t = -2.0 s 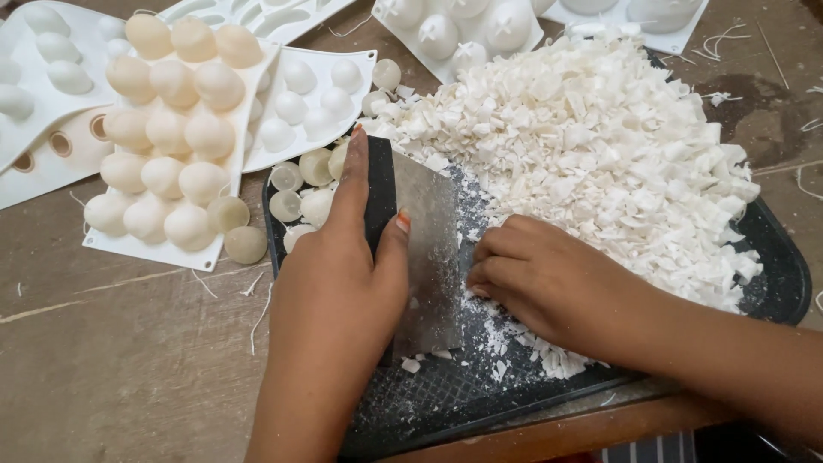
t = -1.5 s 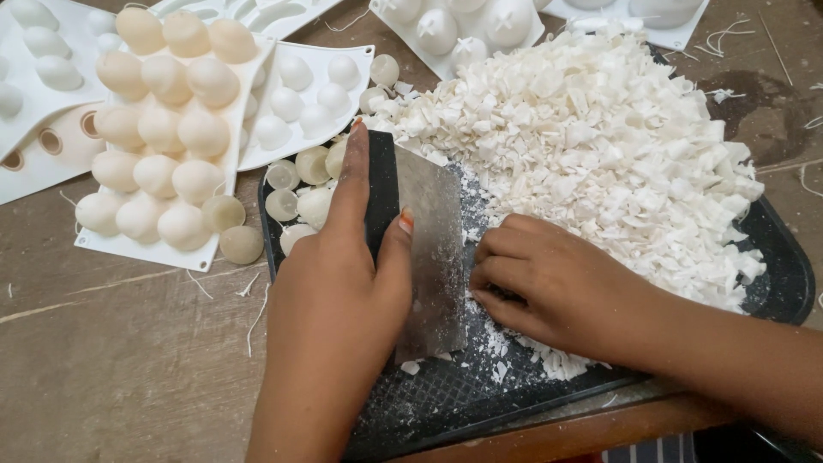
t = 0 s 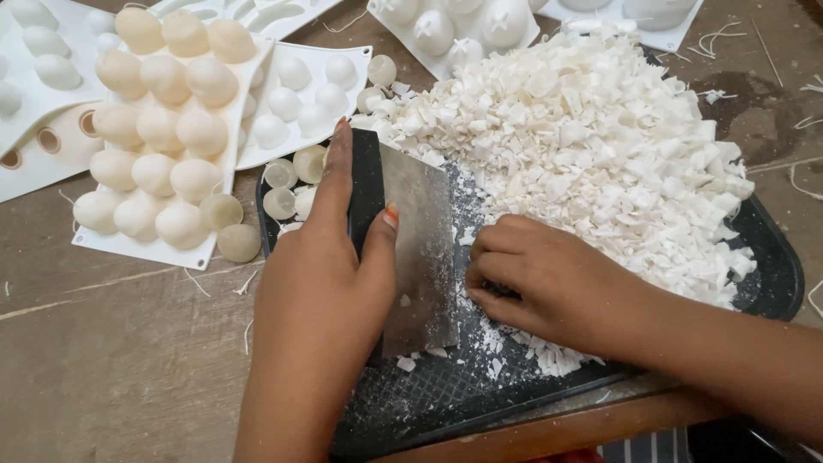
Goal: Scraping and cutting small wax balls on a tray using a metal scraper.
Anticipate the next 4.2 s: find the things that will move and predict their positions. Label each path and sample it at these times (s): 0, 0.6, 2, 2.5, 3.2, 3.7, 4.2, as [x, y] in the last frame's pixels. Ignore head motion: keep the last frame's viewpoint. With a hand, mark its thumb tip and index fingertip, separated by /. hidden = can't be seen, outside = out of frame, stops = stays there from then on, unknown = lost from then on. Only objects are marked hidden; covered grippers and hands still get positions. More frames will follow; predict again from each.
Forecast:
metal scraper with black handle: [404, 244] [410, 247] [298, 231] [265, 293] [299, 296] [341, 288] [478, 256]
pile of white wax shavings: [586, 167] [586, 167] [586, 167] [586, 167] [586, 167] [560, 207] [582, 199]
left hand: [390, 220]/[336, 126] [397, 226]/[343, 135] [274, 215]/[156, 112] [239, 259]/[190, 182] [279, 272]/[223, 189] [324, 257]/[268, 176] [464, 225]/[418, 157]
right hand: [474, 306]/[480, 290] [472, 305]/[477, 289] [521, 207]/[535, 200] [559, 175]/[558, 167] [605, 132]/[600, 131] [604, 134]/[600, 129] [624, 124]/[618, 116]

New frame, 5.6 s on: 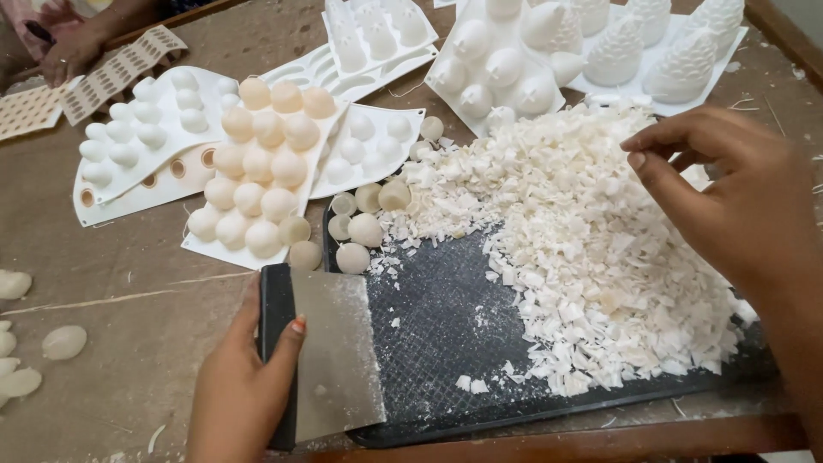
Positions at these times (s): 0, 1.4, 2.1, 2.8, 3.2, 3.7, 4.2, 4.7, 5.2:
metal scraper with black handle: [324, 354] [358, 296] [345, 346] [349, 347] [352, 348] [369, 344] [435, 327] [490, 308] [472, 255]
pile of white wax shavings: [592, 238] [592, 238] [592, 238] [592, 238] [592, 238] [592, 238] [592, 238] [592, 234] [591, 219]
left hand: [305, 318]/[257, 284] [327, 272]/[297, 232] [313, 312]/[284, 285] [315, 314]/[289, 286] [319, 315]/[292, 288] [335, 318]/[308, 281] [403, 295]/[370, 253] [476, 267]/[435, 219] [457, 257]/[406, 173]

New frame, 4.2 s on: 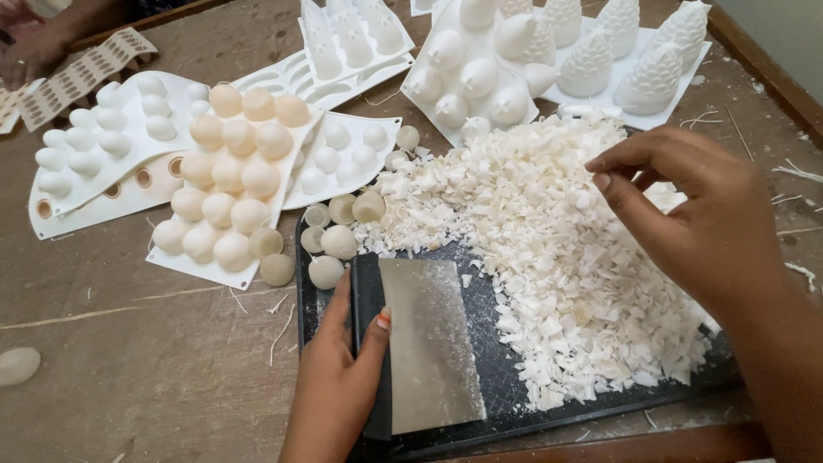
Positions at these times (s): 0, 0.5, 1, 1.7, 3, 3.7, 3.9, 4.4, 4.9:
metal scraper with black handle: [418, 345] [472, 325] [451, 275] [281, 354] [370, 334] [313, 350] [280, 354] [270, 361] [272, 355]
pile of white wax shavings: [566, 247] [572, 250] [561, 228] stops
left hand: [385, 313]/[353, 269] [458, 285]/[417, 236] [436, 277]/[385, 193] [242, 334]/[198, 298] [334, 324]/[298, 278] [261, 352]/[224, 317] [225, 365]/[196, 329] [208, 370]/[195, 335] [212, 365]/[185, 340]
right hand: [607, 180]/[604, 171] [607, 180]/[602, 175] [608, 182]/[605, 173] [607, 187]/[601, 181] [596, 202]/[591, 194] [608, 202]/[601, 194] [595, 225]/[586, 212] [430, 342]/[406, 318] [338, 311]/[322, 283]

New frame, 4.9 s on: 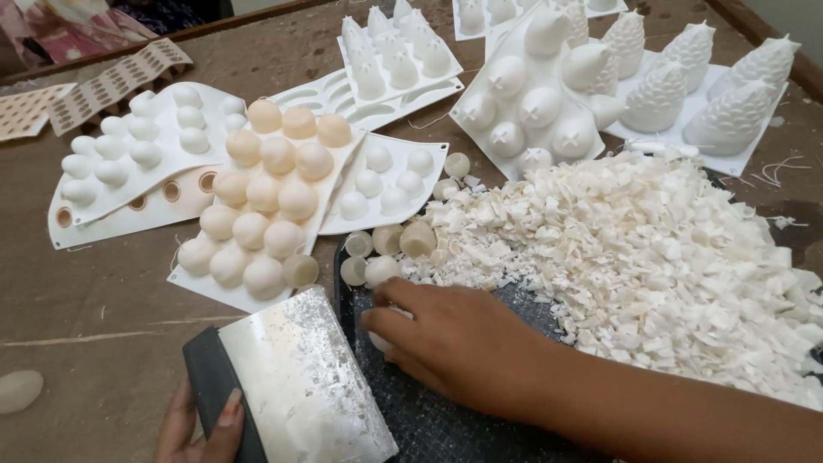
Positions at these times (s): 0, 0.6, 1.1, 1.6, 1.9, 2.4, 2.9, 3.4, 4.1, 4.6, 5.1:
metal scraper with black handle: [293, 386] [342, 407] [370, 405] [362, 405] [384, 402] [436, 400] [447, 392] [482, 337] [503, 315] [509, 296] [516, 276]
small translucent wax ball: [385, 332] [523, 380] [502, 394] [511, 385] [510, 394] [509, 398] [507, 399] [507, 400] [516, 407] [517, 413] hidden
left hand: [232, 396]/[202, 365] [287, 402]/[255, 342] [321, 395]/[286, 335] [316, 396]/[281, 329] [344, 376]/[301, 315] [408, 370]/[374, 296] [428, 370]/[388, 289] [481, 372]/[431, 269] [505, 346]/[469, 262] [500, 358]/[471, 254] [498, 361]/[472, 256]
right hand: [390, 358]/[374, 326] [552, 423]/[511, 362] [515, 428]/[482, 387] [530, 416]/[535, 384] [527, 426]/[505, 376] [529, 429]/[502, 378] [526, 429]/[502, 381] [524, 429]/[513, 389] [524, 430]/[515, 390] [520, 435]/[517, 397] [518, 421]/[514, 388]

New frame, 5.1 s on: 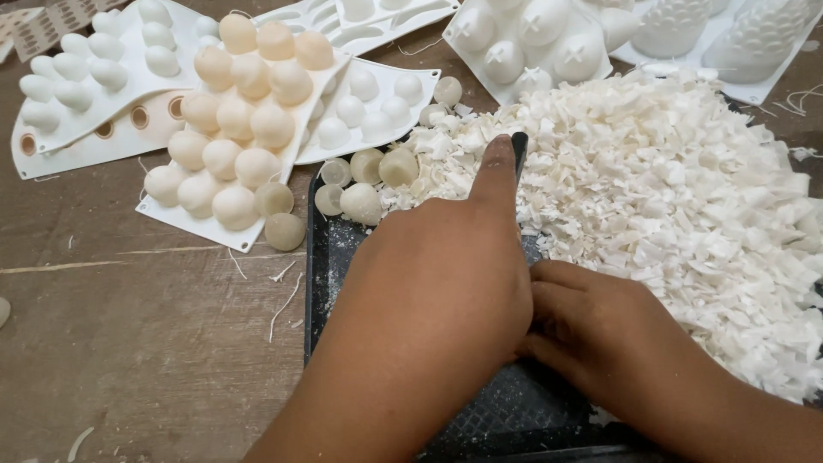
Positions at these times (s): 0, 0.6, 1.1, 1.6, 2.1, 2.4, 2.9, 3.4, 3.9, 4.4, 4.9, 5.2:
metal scraper with black handle: [519, 174] [533, 176] [549, 168] [512, 227] [365, 229] [462, 220] [545, 213] [634, 210] [675, 154] [605, 301] [636, 249] [542, 259]
small translucent wax ball: hidden hidden hidden [509, 328] [490, 323] [485, 325] [485, 325] [485, 325] [468, 306] [477, 304] [476, 319] [475, 317]
left hand: [494, 269]/[470, 157] [497, 279]/[489, 149] [510, 282]/[507, 148] [491, 257]/[475, 156] [318, 189]/[299, 116] [397, 186]/[381, 134] [586, 227]/[476, 67] [580, 248]/[577, 82] [461, 319]/[480, 295] [504, 329]/[447, 304] [484, 345]/[443, 314] [478, 338]/[441, 313]
right hand: [515, 351]/[512, 318] [516, 345]/[508, 311] [521, 345]/[508, 308] [515, 349]/[516, 309] [520, 337]/[485, 282] [540, 280]/[536, 195] [652, 255]/[614, 96] [652, 191]/[621, 157] [723, 128]/[709, 86] [561, 266]/[548, 165] [632, 224]/[607, 106] [544, 245]/[518, 106]

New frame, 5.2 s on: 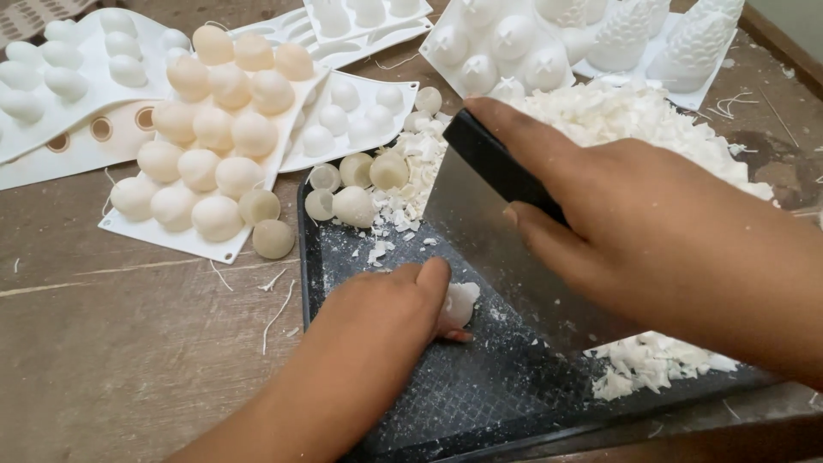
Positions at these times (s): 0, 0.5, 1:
metal scraper with black handle: [521, 238] [455, 238] [419, 227]
left hand: [461, 323]/[425, 301] [459, 321]/[433, 296] [449, 312]/[438, 291]
right hand: [523, 223]/[492, 101] [470, 249]/[441, 131] [463, 290]/[410, 141]

